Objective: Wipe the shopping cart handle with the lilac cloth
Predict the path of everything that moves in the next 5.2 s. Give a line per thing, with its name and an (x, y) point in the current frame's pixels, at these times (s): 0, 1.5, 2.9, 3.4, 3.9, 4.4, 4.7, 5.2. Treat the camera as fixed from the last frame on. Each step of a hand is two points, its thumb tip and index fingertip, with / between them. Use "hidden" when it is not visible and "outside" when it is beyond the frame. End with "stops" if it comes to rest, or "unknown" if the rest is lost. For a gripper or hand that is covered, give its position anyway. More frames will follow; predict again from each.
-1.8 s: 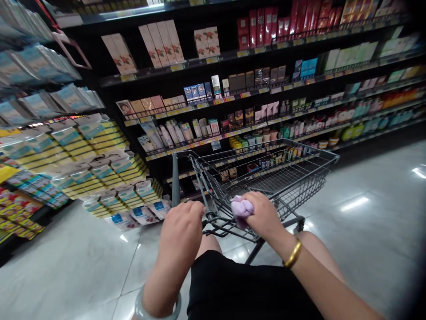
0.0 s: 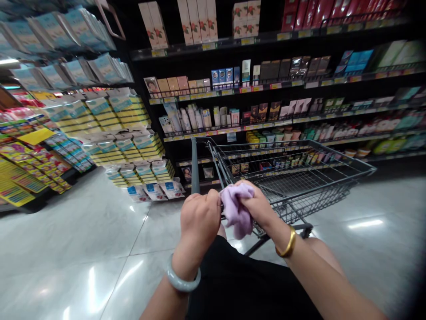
lilac cloth: (236, 208) (220, 176) (231, 180) (235, 184) (230, 172) (225, 164) (225, 164) (217, 154)
grey wire shopping cart: (280, 185) (269, 173) (265, 170) (270, 173) (270, 171) (268, 169) (267, 167) (261, 165)
left hand: (216, 199)/(216, 207) (212, 170)/(210, 176) (213, 169)/(211, 177) (224, 174)/(222, 179) (224, 173)/(220, 179) (223, 172)/(220, 178) (222, 170)/(219, 177) (219, 166)/(216, 174)
right hand: (237, 203)/(233, 197) (221, 175)/(216, 168) (227, 169)/(225, 166) (231, 170)/(227, 165) (231, 162)/(228, 159) (222, 154)/(216, 151) (221, 152)/(214, 151) (210, 149)/(205, 151)

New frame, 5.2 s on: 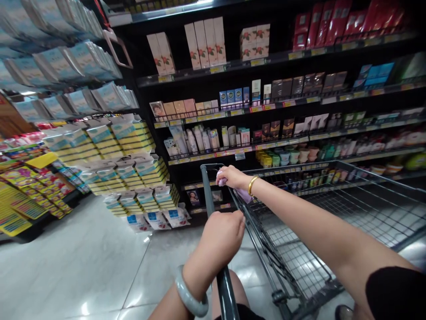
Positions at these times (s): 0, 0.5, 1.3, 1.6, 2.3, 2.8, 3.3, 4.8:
lilac cloth: (234, 188) (240, 189) (231, 202) (217, 196) (210, 221) (212, 214) (225, 251) outside
grey wire shopping cart: (313, 224) (307, 223) (326, 240) (325, 239) (329, 241) (345, 249) (355, 251) hidden
left hand: (245, 219)/(240, 228) (251, 227)/(248, 237) (272, 250)/(273, 261) (259, 240)/(260, 251) (257, 242)/(258, 248) (272, 266)/(271, 275) (298, 300)/(295, 314) unknown
right hand: (225, 181)/(219, 184) (228, 185)/(223, 188) (216, 201)/(206, 195) (206, 192)/(200, 192) (208, 231)/(209, 226) (217, 228)/(215, 236) (228, 258)/(227, 265) outside

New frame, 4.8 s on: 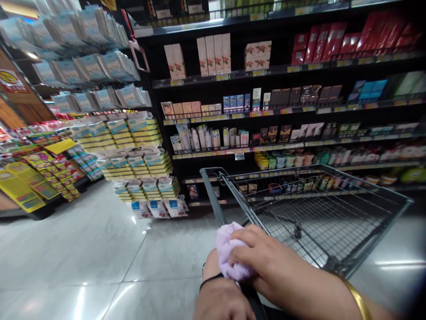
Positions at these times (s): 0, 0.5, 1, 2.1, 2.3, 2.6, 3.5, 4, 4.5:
lilac cloth: (230, 252) (271, 319) (318, 318) outside outside outside outside outside outside
grey wire shopping cart: hidden (306, 222) (309, 223) (327, 228) (327, 223) (333, 216) (386, 239) (407, 246) (399, 242)
right hand: (245, 278)/(226, 277) outside outside outside outside outside outside outside outside

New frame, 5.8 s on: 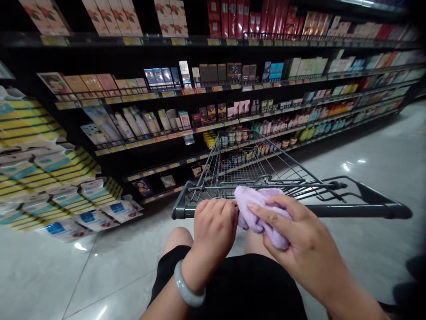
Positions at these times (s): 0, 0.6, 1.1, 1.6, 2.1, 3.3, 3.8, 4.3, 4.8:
lilac cloth: (261, 211) (241, 211) (204, 219) (217, 229) (232, 192) (240, 196) (249, 193) (259, 197) (272, 196)
grey wire shopping cart: (253, 176) (245, 176) (243, 177) (242, 174) (241, 168) (240, 167) (242, 166) (245, 166) (248, 165)
left hand: (235, 210)/(234, 214) (214, 210)/(217, 207) (197, 211)/(204, 201) (196, 228)/(205, 213) (225, 205)/(229, 193) (230, 189)/(232, 178) (244, 182)/(246, 174) stops
right hand: (267, 227)/(253, 208) (241, 217)/(236, 209) (211, 225)/(201, 221) (216, 237)/(208, 238) (236, 198)/(230, 197) (240, 200)/(234, 196) (248, 195)/(245, 194) (258, 195)/(259, 194) (269, 192)/(269, 190)

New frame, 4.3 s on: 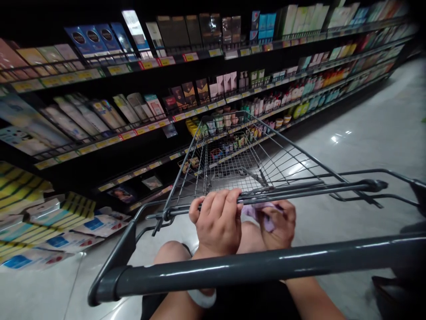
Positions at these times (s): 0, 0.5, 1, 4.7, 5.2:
lilac cloth: (261, 214) (279, 210) (285, 209) hidden (248, 214)
right hand: (258, 209)/(260, 209) (273, 203)/(274, 202) (280, 200)/(283, 198) unknown

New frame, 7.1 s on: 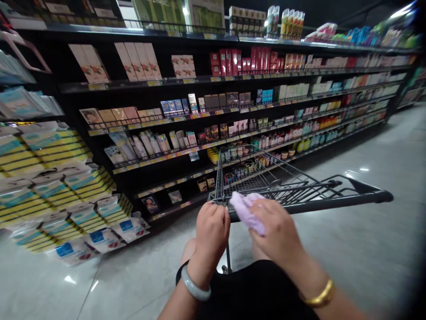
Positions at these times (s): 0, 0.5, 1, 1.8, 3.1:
lilac cloth: (248, 211) (274, 221) (294, 246) (312, 259) (309, 209)
grey wire shopping cart: (263, 181) (274, 188) (276, 188) (271, 190) (225, 193)
left hand: (227, 211)/(227, 220) (258, 236)/(268, 228) (257, 205)/(261, 202) (270, 227)/(259, 228) (274, 215)/(265, 217)
right hand: (256, 220)/(250, 210) (285, 231)/(281, 219) (304, 257)/(298, 241) (323, 276)/(311, 263) (304, 223)/(299, 218)

